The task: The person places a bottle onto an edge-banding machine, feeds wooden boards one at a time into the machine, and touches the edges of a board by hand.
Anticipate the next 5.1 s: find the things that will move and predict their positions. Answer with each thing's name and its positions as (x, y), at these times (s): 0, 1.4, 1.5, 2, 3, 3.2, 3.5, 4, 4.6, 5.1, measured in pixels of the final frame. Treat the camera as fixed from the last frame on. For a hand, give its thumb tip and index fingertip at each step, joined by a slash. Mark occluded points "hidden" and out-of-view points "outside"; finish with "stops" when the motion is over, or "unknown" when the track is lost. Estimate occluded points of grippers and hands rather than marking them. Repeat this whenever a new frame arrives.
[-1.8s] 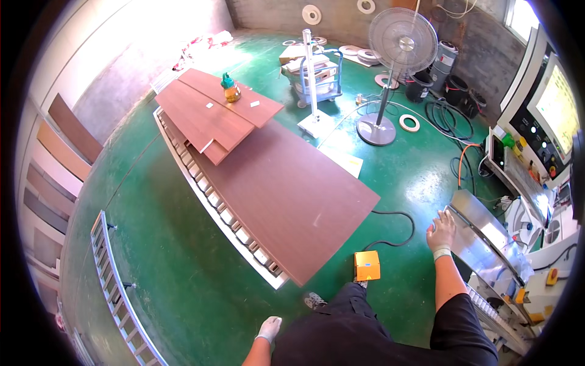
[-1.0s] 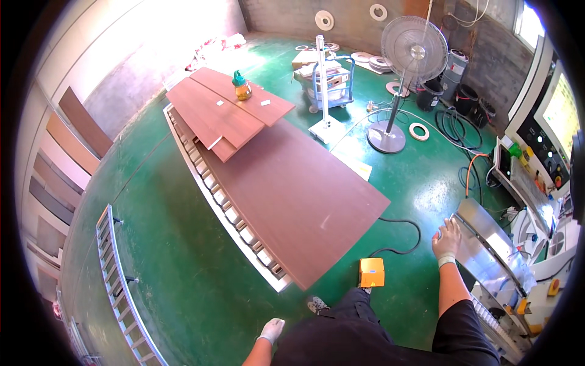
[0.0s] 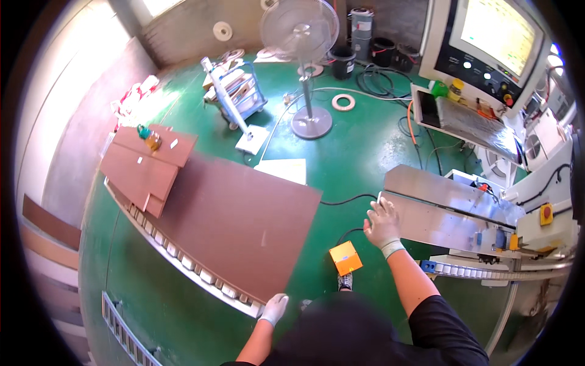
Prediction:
bottle of amber liquid with green lid: (149, 138) (149, 138) (149, 138) (149, 138) (154, 135) (145, 145) (127, 175) (166, 313) (179, 349) outside
left hand: (287, 297)/(286, 296) (188, 344)/(194, 345) (181, 341)/(186, 341) (167, 313)/(169, 315) (127, 273)/(131, 275) (136, 278)/(139, 279) (137, 270)/(139, 272) (137, 249)/(140, 250) (171, 297)/(177, 294) (206, 297)/(205, 296)
right hand: (369, 221)/(372, 214) (233, 275)/(243, 269) (224, 272)/(232, 267) (182, 214)/(184, 211) (150, 126)/(154, 124) (143, 128)/(144, 131) (124, 169)/(123, 172) (161, 313)/(161, 316) (179, 350)/(176, 350) outside

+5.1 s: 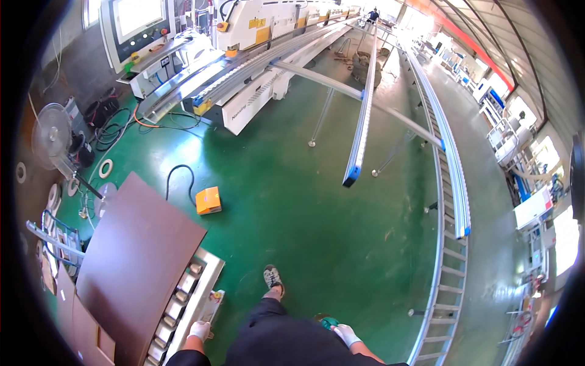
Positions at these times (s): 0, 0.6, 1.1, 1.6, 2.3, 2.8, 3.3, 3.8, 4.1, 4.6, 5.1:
bottle of amber liquid with green lid: (327, 323) (322, 229) (259, 79) (196, 42) (186, 66) (181, 80) stops
left hand: (209, 323)/(212, 327) (225, 182)/(226, 186) (180, 119)/(177, 116) (177, 102)/(165, 100) (177, 99)/(169, 101) (177, 98)/(167, 99) stops
right hand: (331, 327)/(334, 331) (327, 219)/(325, 220) (267, 77)/(268, 81) (209, 32)/(209, 35) (183, 69)/(182, 70) (190, 65)/(188, 66) (226, 73)/(223, 73) (227, 75)/(228, 76) stops

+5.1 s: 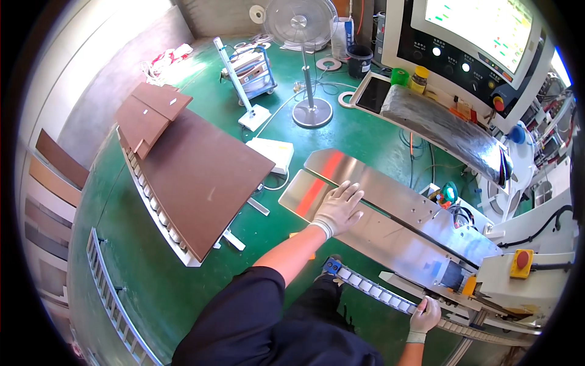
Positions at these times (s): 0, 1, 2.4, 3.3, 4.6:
wide notched brown board: (140, 122) (140, 122) (138, 127) (132, 127) (146, 174)
left hand: (359, 213)/(360, 191) (187, 213)/(190, 213) (143, 161)/(138, 160) (148, 169)/(151, 173) (159, 224)/(174, 224)
right hand: (425, 299)/(426, 299) (285, 205)/(293, 196) (292, 222)/(313, 211) (243, 198)/(251, 191) (281, 248)/(278, 242)

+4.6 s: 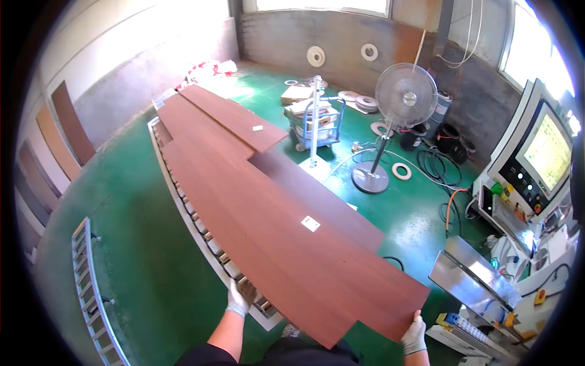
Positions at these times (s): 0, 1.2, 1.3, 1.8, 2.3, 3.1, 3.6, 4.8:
wide notched brown board: (261, 224) outside outside outside outside outside outside (458, 365)
left hand: (232, 278)/(249, 279) (221, 285)/(240, 282) (228, 286)/(249, 283) (304, 313)/(324, 317) (368, 337)/(371, 338) outside (422, 318)/(423, 324) (452, 288)/(464, 275)
right hand: (420, 311)/(409, 308) outside unknown

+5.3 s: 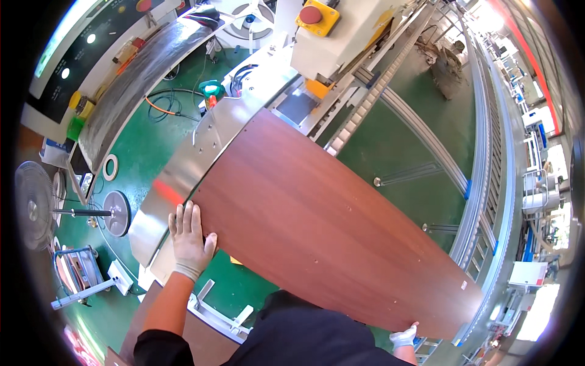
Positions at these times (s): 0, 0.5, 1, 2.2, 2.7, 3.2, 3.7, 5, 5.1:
wide notched brown board: (324, 229) (327, 204) (357, 181) (470, 54) stops
narrow long brown board: (112, 359) (112, 359) (112, 359) (112, 359) (112, 359) (112, 359) outside outside outside
left hand: (211, 236)/(194, 207) (229, 217)/(212, 189) (267, 163)/(252, 135) (237, 284)/(214, 277) (256, 360)/(260, 360) outside outside outside outside
right hand: (419, 322)/(407, 314) (424, 308)/(413, 303) (442, 281)/(433, 274) (323, 272)/(320, 264) (305, 248)/(308, 243) (179, 338)/(184, 337) (133, 362)/(138, 359) (223, 349)/(223, 346) (242, 342)/(242, 338)

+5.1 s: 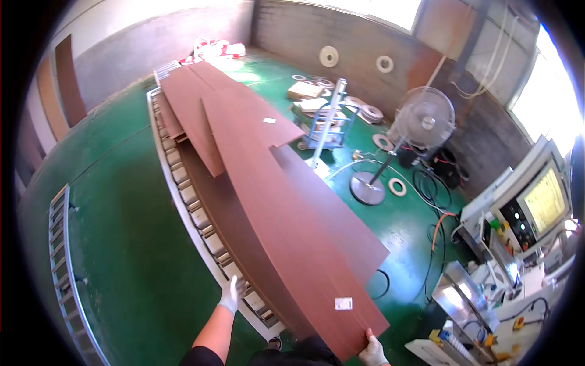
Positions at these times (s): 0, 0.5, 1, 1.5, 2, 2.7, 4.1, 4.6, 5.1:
narrow long brown board: (279, 220) (306, 310) outside outside outside outside outside outside outside
left hand: (234, 276)/(242, 280) (257, 272)/(280, 273) (286, 350)/(310, 356) outside outside (416, 363)/(413, 361) (459, 320)/(468, 308) unknown
right hand: (371, 332)/(362, 329) outside unknown

